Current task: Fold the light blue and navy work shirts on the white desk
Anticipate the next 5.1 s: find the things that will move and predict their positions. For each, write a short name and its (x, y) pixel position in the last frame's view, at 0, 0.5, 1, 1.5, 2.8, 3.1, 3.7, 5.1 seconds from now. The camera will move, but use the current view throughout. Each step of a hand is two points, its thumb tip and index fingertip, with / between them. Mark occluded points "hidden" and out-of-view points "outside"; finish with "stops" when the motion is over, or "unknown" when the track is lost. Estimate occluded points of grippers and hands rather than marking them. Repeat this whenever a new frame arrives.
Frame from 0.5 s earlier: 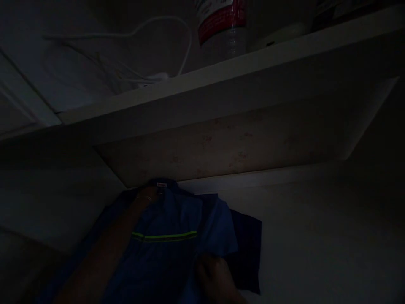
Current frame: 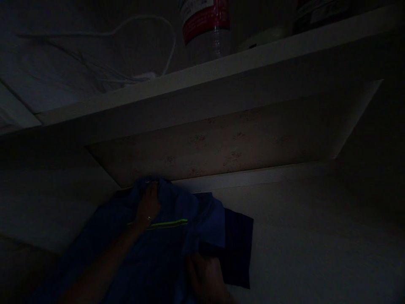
light blue work shirt: (149, 262) outside outside outside stops
left hand: (156, 200)/(157, 185) outside outside outside outside outside outside outside
right hand: (189, 259)/(189, 269) (196, 275)/(197, 291) outside outside outside outside outside outside

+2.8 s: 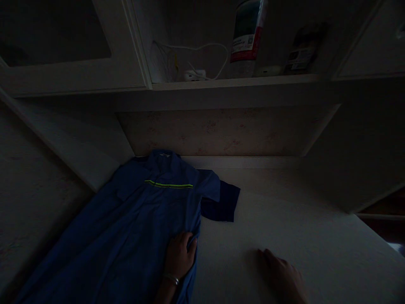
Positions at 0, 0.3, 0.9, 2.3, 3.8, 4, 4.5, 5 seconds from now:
light blue work shirt: (134, 236) (134, 236) (134, 236) (134, 236) (136, 260) (191, 260) (258, 252) (247, 247)
left hand: (195, 240)/(193, 238) (194, 240)/(193, 238) (194, 241)/(193, 239) (194, 240)/(193, 238) (188, 295)/(191, 283) outside (223, 225)/(218, 213) (164, 211)/(165, 210)
right hand: (262, 255)/(260, 259) (262, 256)/(260, 260) (262, 256)/(260, 260) (262, 256)/(260, 258) (228, 170)/(226, 171) (264, 154)/(259, 155) (291, 187)/(296, 182) (263, 218)/(259, 207)

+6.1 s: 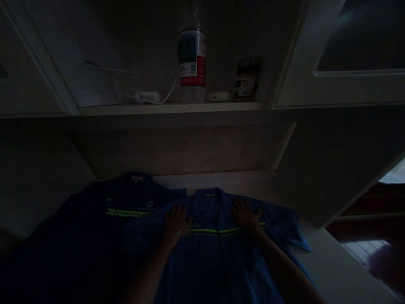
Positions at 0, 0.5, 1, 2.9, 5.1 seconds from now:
light blue work shirt: (221, 258) (221, 248) (222, 262) (235, 299) hidden
left hand: (191, 217)/(186, 207) (191, 210)/(188, 200) (134, 250)/(124, 243) (189, 249)/(188, 234) unknown

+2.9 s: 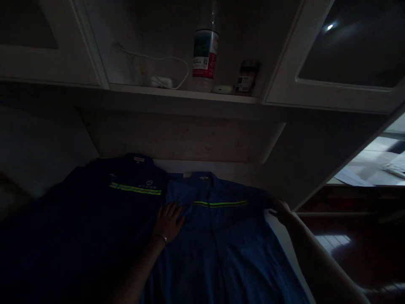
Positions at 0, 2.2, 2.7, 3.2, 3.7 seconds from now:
light blue work shirt: (218, 249) hidden hidden (217, 220) (218, 213)

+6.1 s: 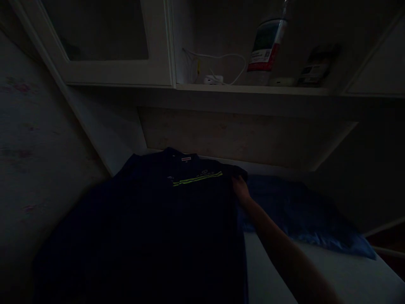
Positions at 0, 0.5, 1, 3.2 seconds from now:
navy work shirt with chest logo: (180, 236) (229, 242) (218, 242) (208, 241)
right hand: (226, 178)/(227, 172) (271, 206)/(278, 201) (263, 217)/(265, 212) (263, 216)/(265, 212)

